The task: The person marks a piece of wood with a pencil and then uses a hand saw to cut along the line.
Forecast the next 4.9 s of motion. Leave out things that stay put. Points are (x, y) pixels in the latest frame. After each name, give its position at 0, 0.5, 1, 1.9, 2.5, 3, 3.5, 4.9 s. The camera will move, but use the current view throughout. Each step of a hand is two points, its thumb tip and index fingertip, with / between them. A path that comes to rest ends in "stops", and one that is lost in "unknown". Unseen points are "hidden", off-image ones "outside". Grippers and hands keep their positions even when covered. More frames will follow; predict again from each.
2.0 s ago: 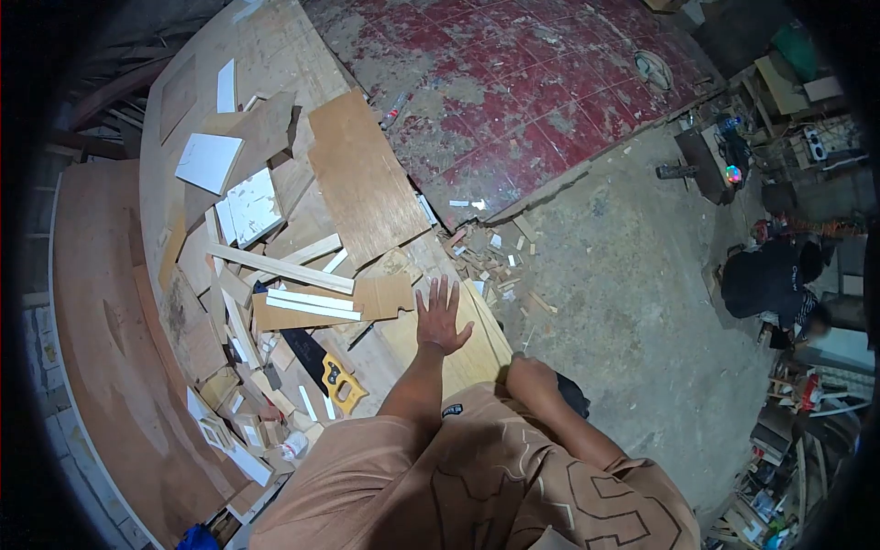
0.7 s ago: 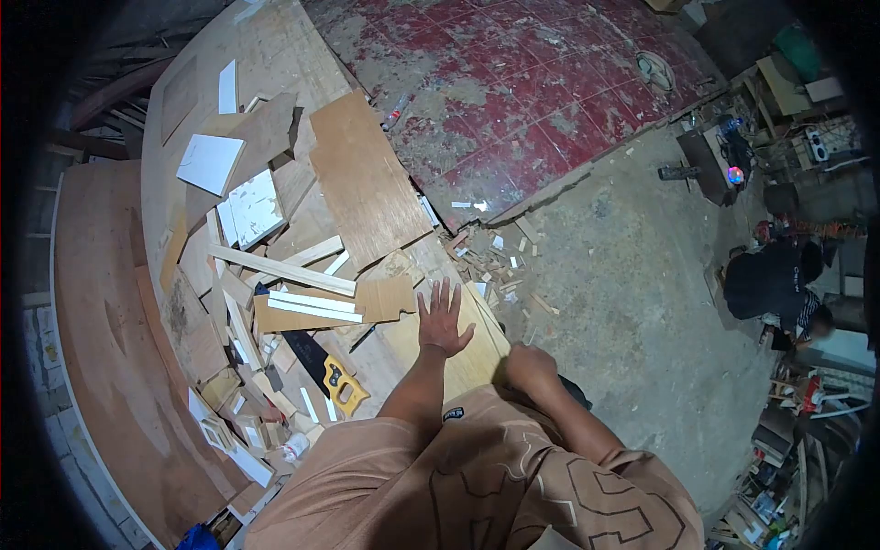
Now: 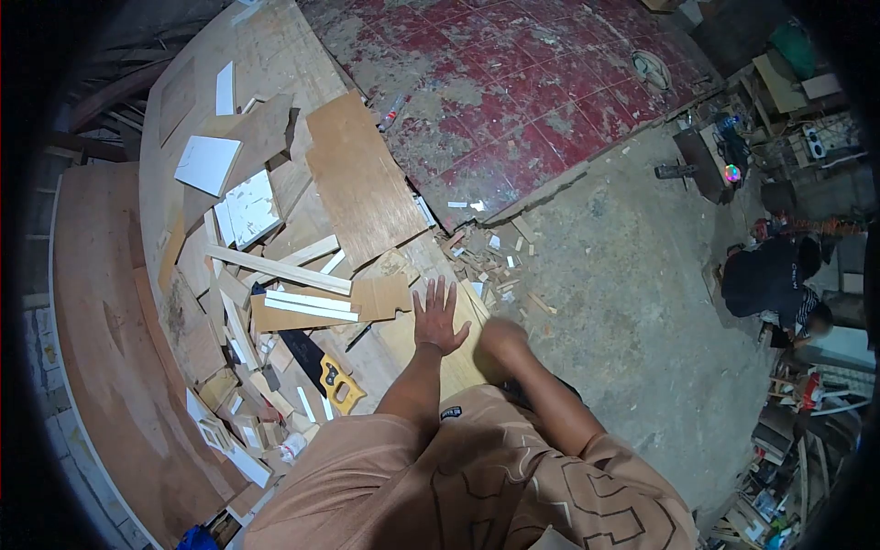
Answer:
small utility knife: (490, 318) (477, 302) (481, 310) (489, 324) (488, 317) (477, 305) (490, 321) (480, 309)
right hand: (487, 342)/(490, 338) (475, 315)/(480, 310) (478, 333)/(481, 335) (490, 340)/(494, 334) (485, 336)/(492, 330) (478, 322)/(482, 317) (490, 341)/(493, 336) (479, 324)/(481, 322)

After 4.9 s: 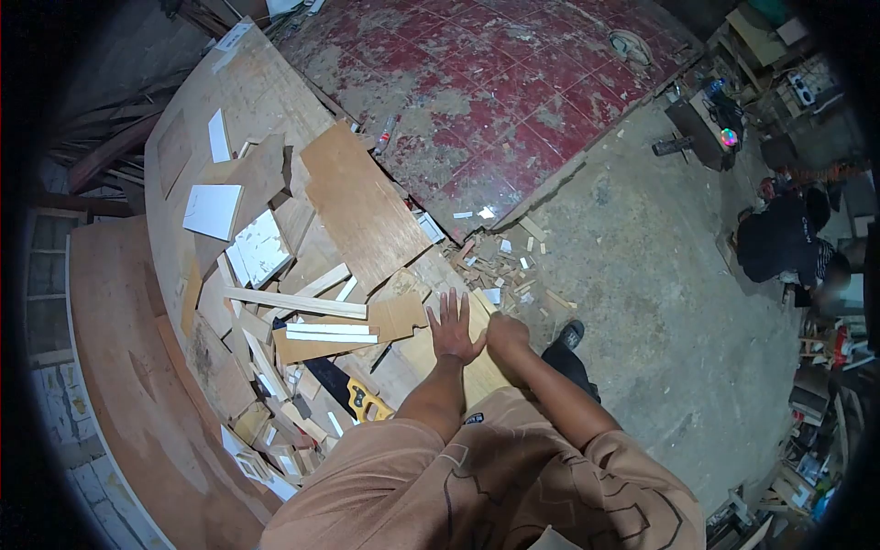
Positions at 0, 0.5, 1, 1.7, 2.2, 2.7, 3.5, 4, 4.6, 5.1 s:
small utility knife: (494, 315) hidden hidden (493, 309) (515, 334) (519, 345) (517, 343) (515, 341) (522, 346) (506, 332)
right hand: (495, 330)/(497, 327) (491, 332)/(496, 328) (501, 341)/(504, 340) (494, 329)/(498, 327) (517, 354)/(522, 345) (520, 360)/(526, 350) (517, 351)/(519, 352) (512, 353)/(517, 351) (517, 356)/(521, 355) (505, 342)/(510, 342)

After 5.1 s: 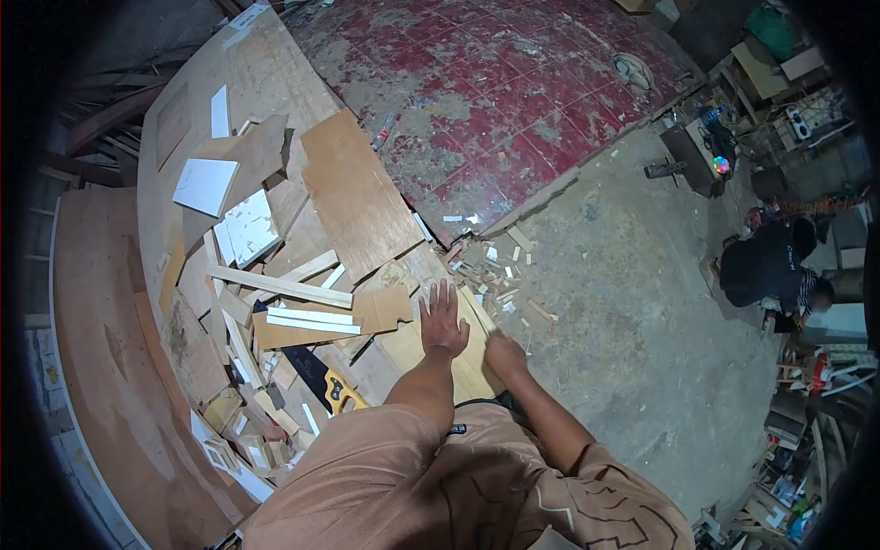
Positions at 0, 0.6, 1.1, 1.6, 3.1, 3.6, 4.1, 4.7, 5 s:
small utility knife: (492, 333) (487, 321) (488, 321) (513, 358) (477, 309) (498, 342) (512, 343) (487, 319) (517, 352)
right hand: (490, 342)/(495, 343) (485, 333)/(488, 333) (487, 335)/(490, 335) (509, 367)/(509, 367) (475, 322)/(479, 322) (499, 357)/(501, 356) (509, 354)/(516, 356) (488, 333)/(492, 331) (514, 364)/(518, 363)

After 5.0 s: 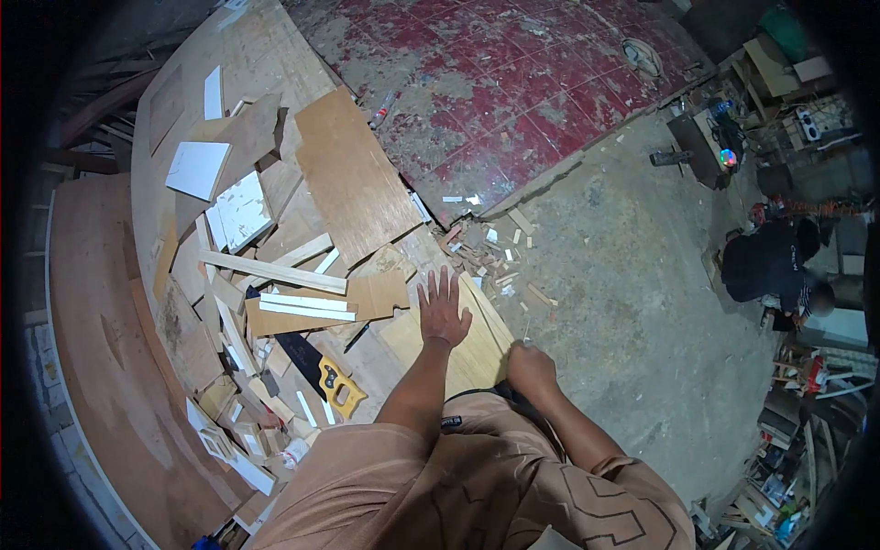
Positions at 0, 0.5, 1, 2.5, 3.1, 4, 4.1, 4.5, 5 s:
small utility knife: (517, 342) (512, 339) (493, 310) (519, 366) (520, 370) (523, 362) (523, 361) (525, 358) (517, 350)
right hand: (513, 355)/(517, 354) (507, 351)/(513, 349) (494, 324)/(498, 321) (513, 373)/(518, 372) (516, 380)/(518, 377) (498, 339)/(498, 341) (483, 322)/(485, 323) (523, 371)/(524, 372) (525, 340)/(524, 341)

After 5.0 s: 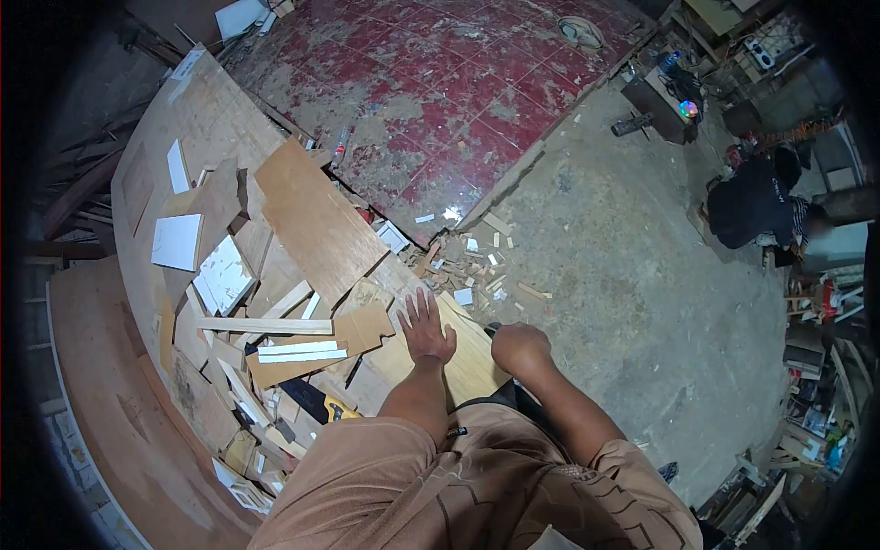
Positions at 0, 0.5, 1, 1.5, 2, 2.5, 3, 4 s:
small utility knife: (503, 353) (494, 347) (486, 341) (488, 344) (465, 319) (495, 350) (472, 328) (515, 367)
right hand: (505, 343)/(507, 344) (474, 358)/(478, 359) (488, 352)/(491, 349) (490, 355)/(492, 355) (468, 331)/(470, 330) (498, 362)/(499, 361) (475, 338)/(476, 336) (514, 377)/(516, 372)

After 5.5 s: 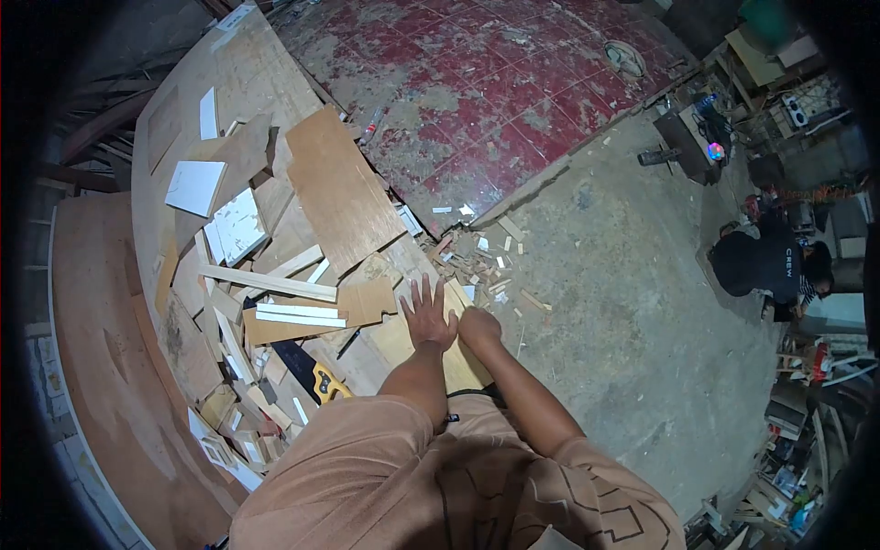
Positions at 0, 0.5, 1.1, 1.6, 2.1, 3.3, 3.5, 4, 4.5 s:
small utility knife: hidden (486, 324) (482, 329) (497, 348) (502, 356) (468, 304) (483, 325) (469, 305) hidden
right hand: (470, 322)/(472, 322) (481, 338)/(485, 338) (480, 341)/(484, 341) (491, 360)/(495, 359) (500, 367)/(503, 364) (466, 318)/(471, 318) (480, 339)/(486, 336) (470, 320)/(473, 318) (492, 349)/(495, 349)

